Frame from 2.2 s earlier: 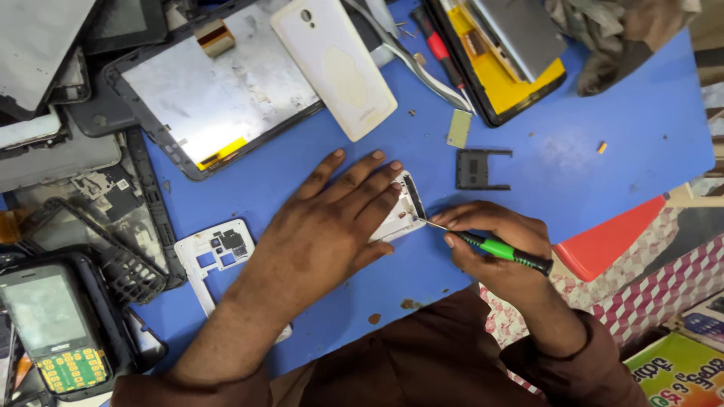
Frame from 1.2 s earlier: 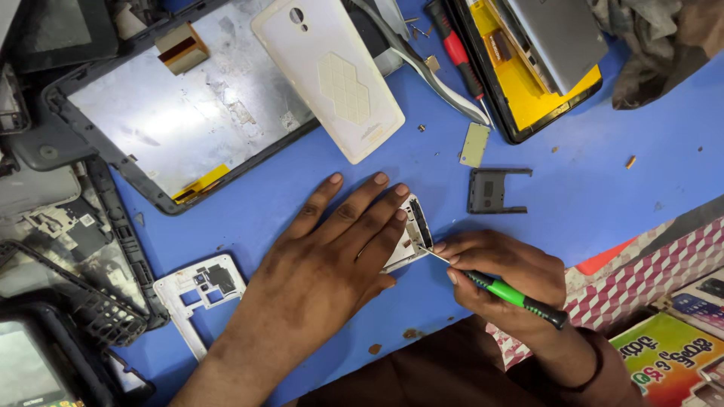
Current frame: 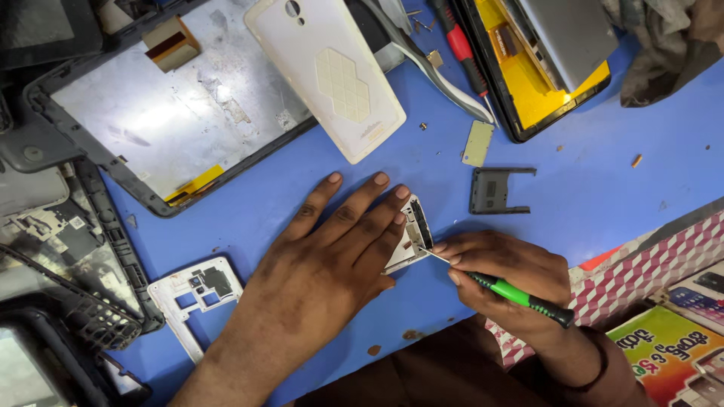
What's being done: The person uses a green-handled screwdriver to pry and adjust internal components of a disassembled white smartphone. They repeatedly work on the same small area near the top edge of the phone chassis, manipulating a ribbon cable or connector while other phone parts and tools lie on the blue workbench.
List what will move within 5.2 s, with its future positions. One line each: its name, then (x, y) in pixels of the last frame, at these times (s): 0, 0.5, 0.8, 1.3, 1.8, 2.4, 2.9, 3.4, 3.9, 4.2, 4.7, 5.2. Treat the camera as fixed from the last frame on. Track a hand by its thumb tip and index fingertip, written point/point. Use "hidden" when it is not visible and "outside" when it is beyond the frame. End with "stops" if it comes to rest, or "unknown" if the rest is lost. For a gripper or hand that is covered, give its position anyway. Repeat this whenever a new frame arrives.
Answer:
right hand: (446, 265)/(456, 259) (445, 263)/(455, 257) (446, 263)/(454, 255) (455, 268)/(463, 255) (446, 268)/(456, 261) (458, 271)/(462, 255) (456, 276)/(462, 262) (456, 272)/(463, 262) (454, 268)/(462, 265) (451, 270)/(457, 263) (443, 273)/(449, 260) (450, 271)/(455, 261)

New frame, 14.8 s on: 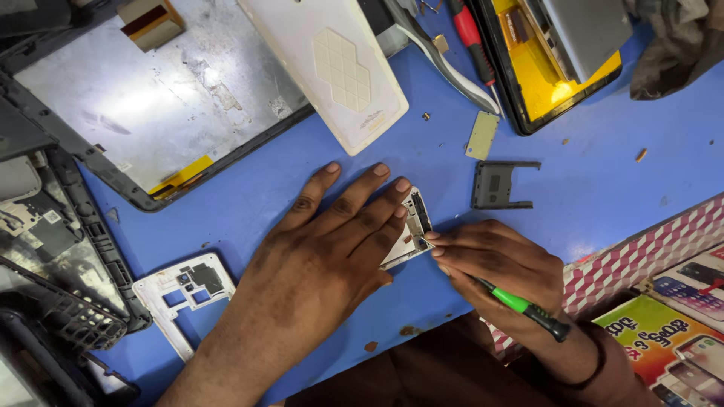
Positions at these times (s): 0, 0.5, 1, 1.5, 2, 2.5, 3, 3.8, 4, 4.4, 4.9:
green and black screwdriver: (502, 295) (510, 292) (502, 295) (500, 297) (499, 298) (529, 282) (510, 283) (505, 301) (503, 300) (501, 298) (510, 291)
left hand: (387, 283)/(397, 219) (390, 284)/(398, 219) (387, 284)/(400, 219) (390, 279)/(402, 224) (391, 269)/(404, 222) (390, 280)/(402, 223) stops
right hand: (437, 260)/(441, 248) (442, 261)/(447, 246) (434, 259)/(439, 246) (433, 259)/(440, 248) (430, 259)/(436, 248) (494, 292)/(466, 239) (452, 264)/(461, 247) (445, 256)/(453, 249) (443, 259)/(450, 249) (439, 259)/(444, 245) (447, 262)/(450, 244)

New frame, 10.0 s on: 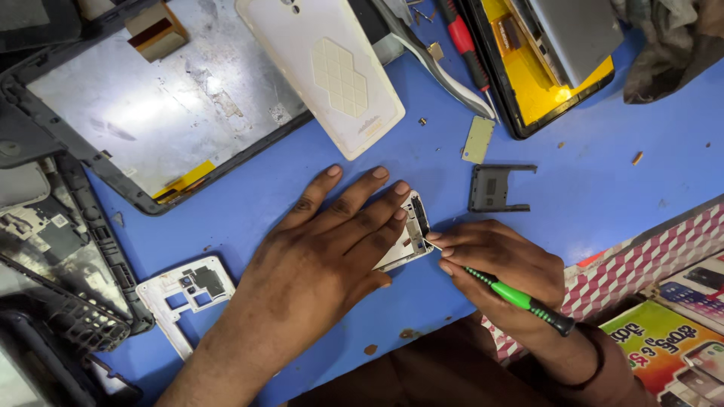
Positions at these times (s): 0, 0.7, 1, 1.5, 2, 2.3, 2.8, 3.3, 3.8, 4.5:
green and black screwdriver: (505, 292) (500, 293) (506, 291) (507, 288) (500, 295) (503, 295) (505, 295) (496, 300) (515, 289) (537, 246)
right hand: (442, 261)/(450, 250) (435, 259)/(446, 247) (439, 259)/(448, 249) (437, 257)/(447, 247) (434, 259)/(445, 248) (435, 259)/(445, 248) (436, 269)/(445, 255) (425, 265)/(436, 249) (455, 283)/(456, 248) (493, 245)/(612, 202)

